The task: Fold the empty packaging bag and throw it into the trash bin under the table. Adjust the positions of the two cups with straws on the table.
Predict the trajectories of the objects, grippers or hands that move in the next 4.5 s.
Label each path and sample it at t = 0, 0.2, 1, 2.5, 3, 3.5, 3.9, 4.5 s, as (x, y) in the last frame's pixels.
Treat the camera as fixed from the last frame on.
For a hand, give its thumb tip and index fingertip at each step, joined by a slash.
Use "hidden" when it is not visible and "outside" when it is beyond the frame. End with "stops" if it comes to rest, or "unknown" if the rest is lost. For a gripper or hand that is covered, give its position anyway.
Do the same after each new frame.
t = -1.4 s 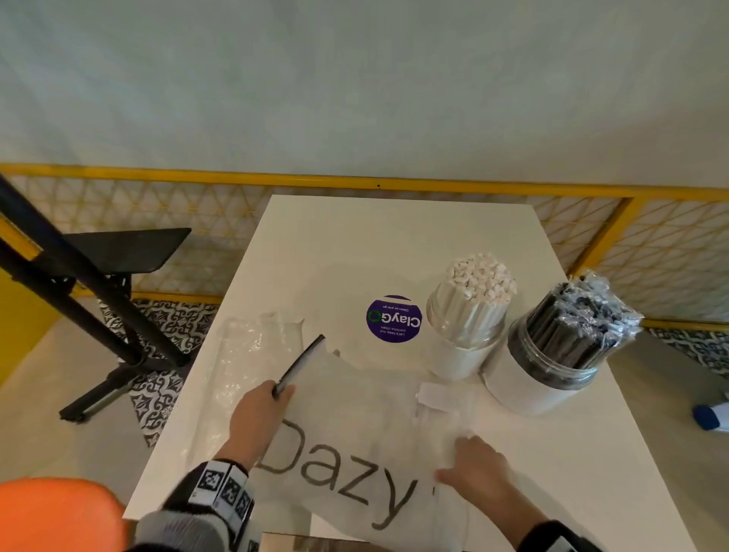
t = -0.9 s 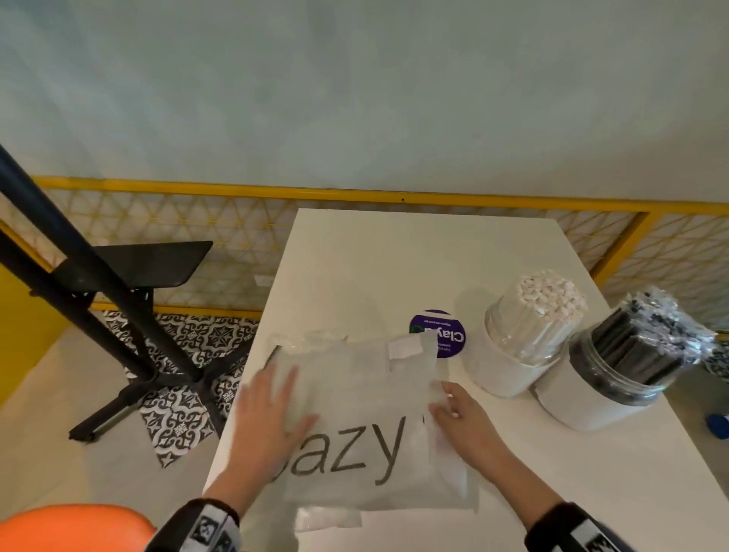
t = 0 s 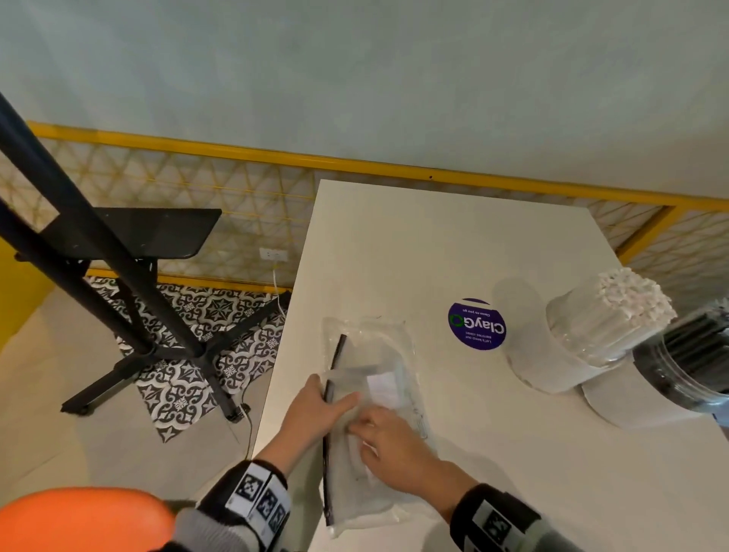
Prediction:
frosted Dazy zip bag: (367, 438) (372, 444) (571, 538) hidden hidden outside outside hidden
clear plastic wrapper: (374, 404) (374, 404) (678, 498) hidden hidden hidden hidden hidden
cup of black straws: (670, 371) (670, 371) (670, 371) (670, 371) (670, 371) (670, 371) (670, 371) (658, 360)
left hand: (362, 395)/(334, 392) (360, 405)/(349, 385) (558, 466)/(569, 470) unknown
right hand: (357, 439)/(343, 426) (371, 444)/(350, 430) (601, 511)/(604, 497) unknown

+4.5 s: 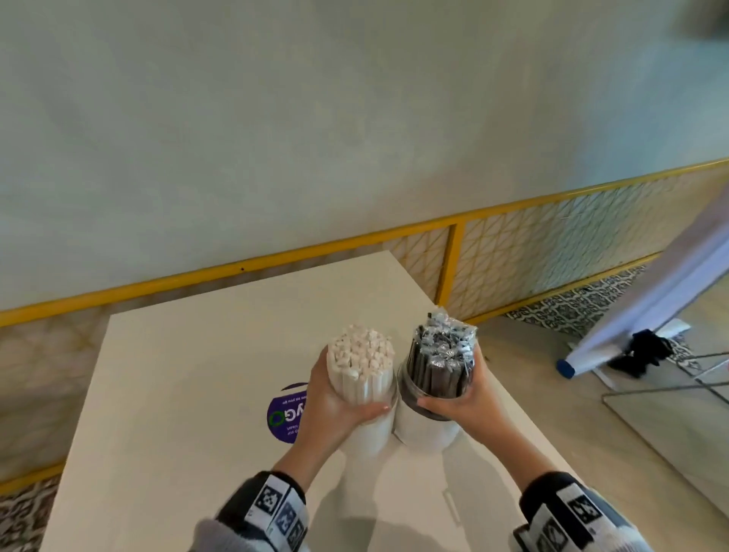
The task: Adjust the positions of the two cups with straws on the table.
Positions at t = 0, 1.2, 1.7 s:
cup of white straws: (362, 393) (289, 291) (289, 288)
cup of black straws: (436, 384) (363, 289) (363, 289)
left hand: (389, 411)/(342, 348) (309, 284)/(273, 261) (311, 281)/(268, 261)
right hand: (419, 405)/(453, 334) (342, 276)/(364, 239) (339, 278)/(373, 243)

